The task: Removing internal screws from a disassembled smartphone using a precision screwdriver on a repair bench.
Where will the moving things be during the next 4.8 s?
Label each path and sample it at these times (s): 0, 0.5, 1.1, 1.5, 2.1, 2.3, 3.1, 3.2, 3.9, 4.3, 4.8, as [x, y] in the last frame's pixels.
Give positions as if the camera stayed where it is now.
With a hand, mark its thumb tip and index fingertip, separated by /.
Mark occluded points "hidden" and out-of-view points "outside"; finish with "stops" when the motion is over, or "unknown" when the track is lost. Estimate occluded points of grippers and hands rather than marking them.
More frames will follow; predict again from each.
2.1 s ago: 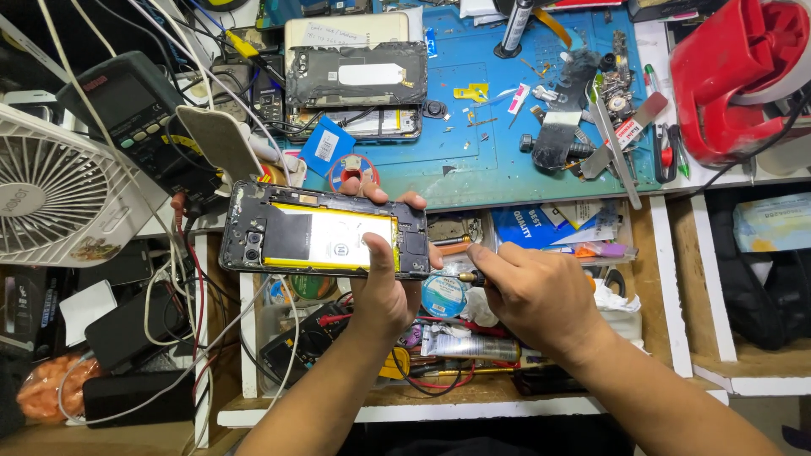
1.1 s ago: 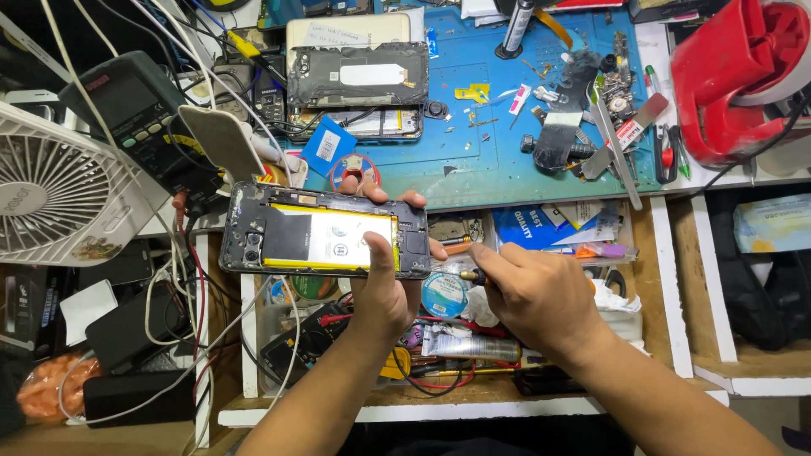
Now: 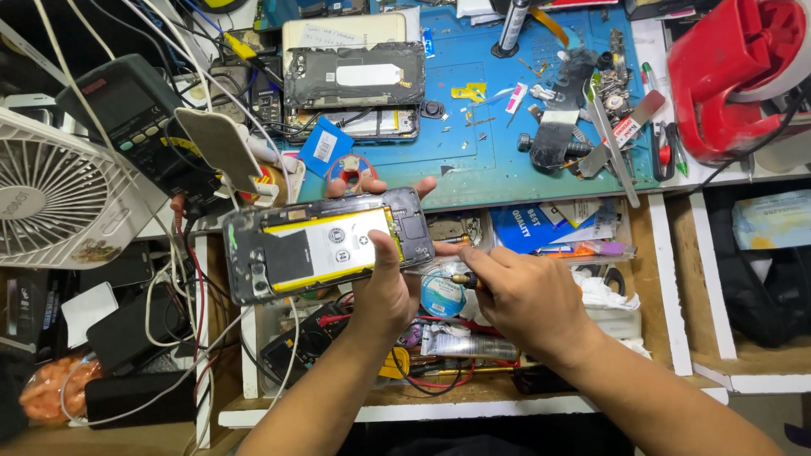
opened smartphone with yellow-edged battery: [329, 247] [316, 245] [314, 248] [315, 247] [318, 246] [319, 246] [323, 238] [321, 234] [413, 228] stops
orange and black precision screwdriver: [494, 288] [478, 304] [475, 306] [475, 306] [473, 306] [473, 307] [477, 304] [499, 297] [519, 302] [512, 300] [567, 244]
left hand: [370, 241]/[356, 191] [357, 226]/[304, 169] [351, 229]/[328, 181] [356, 227]/[338, 178] [361, 227]/[341, 178] [363, 227]/[338, 176] [377, 229]/[373, 184] [357, 236]/[359, 183] [374, 246]/[454, 210] [371, 243]/[467, 212] [354, 225]/[464, 189]
right hand: [484, 279]/[460, 254] [446, 312]/[446, 275] [441, 301]/[416, 270] [441, 305]/[418, 261] [439, 307]/[417, 259] [439, 307]/[417, 261] [442, 306]/[427, 290] [455, 297]/[436, 271] [484, 300]/[458, 269] [477, 305]/[453, 272] [532, 238]/[520, 211]

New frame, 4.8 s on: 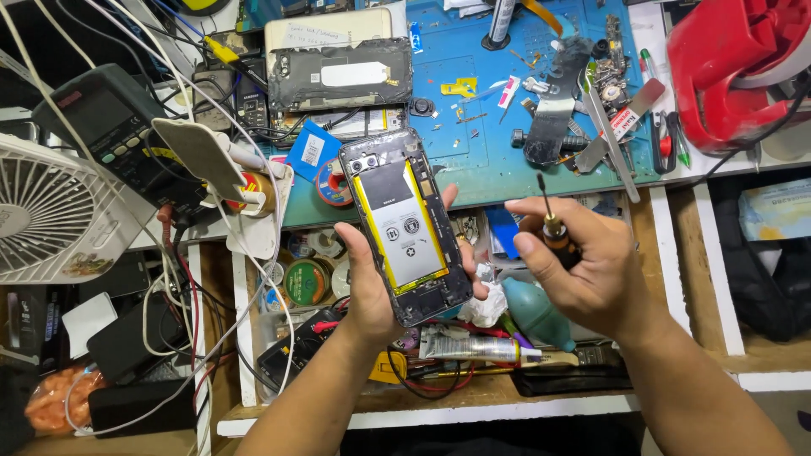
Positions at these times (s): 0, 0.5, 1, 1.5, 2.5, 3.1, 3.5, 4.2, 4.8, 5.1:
opened smartphone with yellow-edged battery: [404, 228] [393, 227] [387, 224] [374, 206] [369, 212] [376, 216] [378, 214] [400, 219] [436, 249] [440, 257]
orange and black precision screwdriver: [560, 246] [560, 236] [540, 250] [519, 283] [502, 288] [502, 287] [514, 272] [522, 265] [563, 228] [563, 227]
left hand: [339, 233]/[453, 189] [357, 224]/[434, 177] [440, 246]/[419, 174] [424, 232]/[413, 209] [427, 236]/[407, 202] [434, 237]/[421, 208] [433, 240]/[416, 206] [454, 259]/[407, 205] [453, 255]/[441, 223] [466, 264]/[450, 228]
right hand: [524, 240]/[511, 212] [525, 227]/[518, 198] [511, 254]/[496, 217] [485, 279]/[458, 221] [470, 284]/[445, 234] [469, 285]/[444, 232] [481, 275]/[467, 216] [506, 263]/[502, 247] [534, 216]/[530, 196] [534, 216]/[535, 196]

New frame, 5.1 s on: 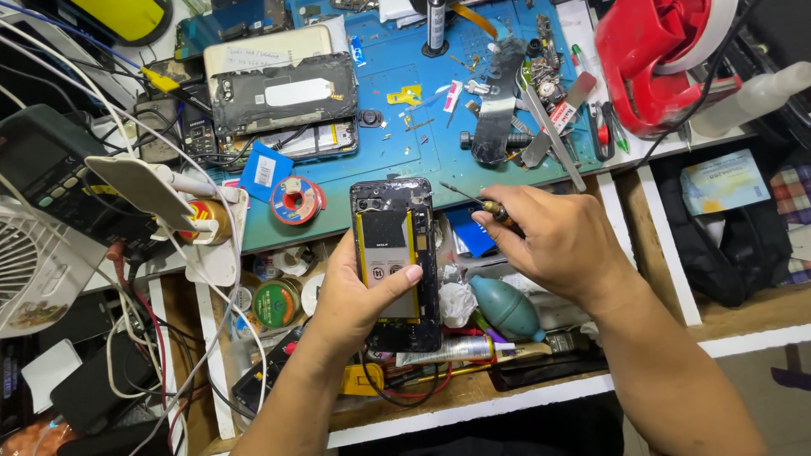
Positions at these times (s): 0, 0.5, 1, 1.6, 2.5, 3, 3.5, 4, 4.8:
orange and black precision screwdriver: [511, 222] [508, 227] [506, 231] [503, 234] [502, 234] [501, 234] [501, 235] [497, 239] [495, 249]
left hand: [422, 268]/[404, 234] [432, 278]/[409, 233] [432, 279]/[409, 233] [436, 283]/[417, 237] [427, 278]/[405, 232] [428, 278]/[406, 233] [426, 277]/[404, 229] [418, 268]/[394, 225] [417, 263]/[391, 222]
right hand: [482, 214]/[481, 194] [489, 223]/[490, 206] [494, 229]/[495, 218] [491, 232]/[490, 220] [486, 230]/[487, 216] [490, 233]/[489, 223] [487, 234]/[488, 221] [481, 239]/[483, 223] [484, 245]/[485, 238]

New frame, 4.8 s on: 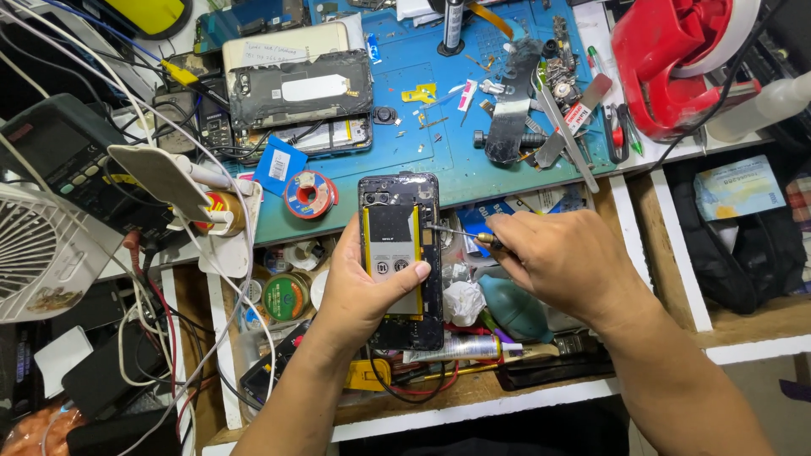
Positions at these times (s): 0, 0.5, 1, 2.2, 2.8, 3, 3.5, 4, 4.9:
opened smartphone with yellow-edged battery: [400, 261] [409, 264] [415, 268] [350, 268] [272, 288] [273, 286] [279, 285] [278, 280] [277, 275]
orange and black precision screwdriver: [507, 248] [515, 239] [522, 230] [499, 260] [445, 289] [443, 288] [449, 292] stops
left hand: [430, 260]/[405, 218] [438, 271]/[416, 228] [445, 280]/[425, 231] [432, 260]/[364, 191] [364, 250]/[283, 209] [366, 251]/[294, 213] [365, 244]/[303, 216] [369, 241]/[293, 214] [368, 234]/[303, 199]
right hand: [496, 245]/[497, 237] [503, 234]/[505, 225] [512, 224]/[512, 222] [458, 252]/[446, 222] [425, 286]/[422, 207] [423, 288]/[409, 215] [421, 287]/[407, 216] [437, 283]/[413, 246] [427, 284]/[399, 269]

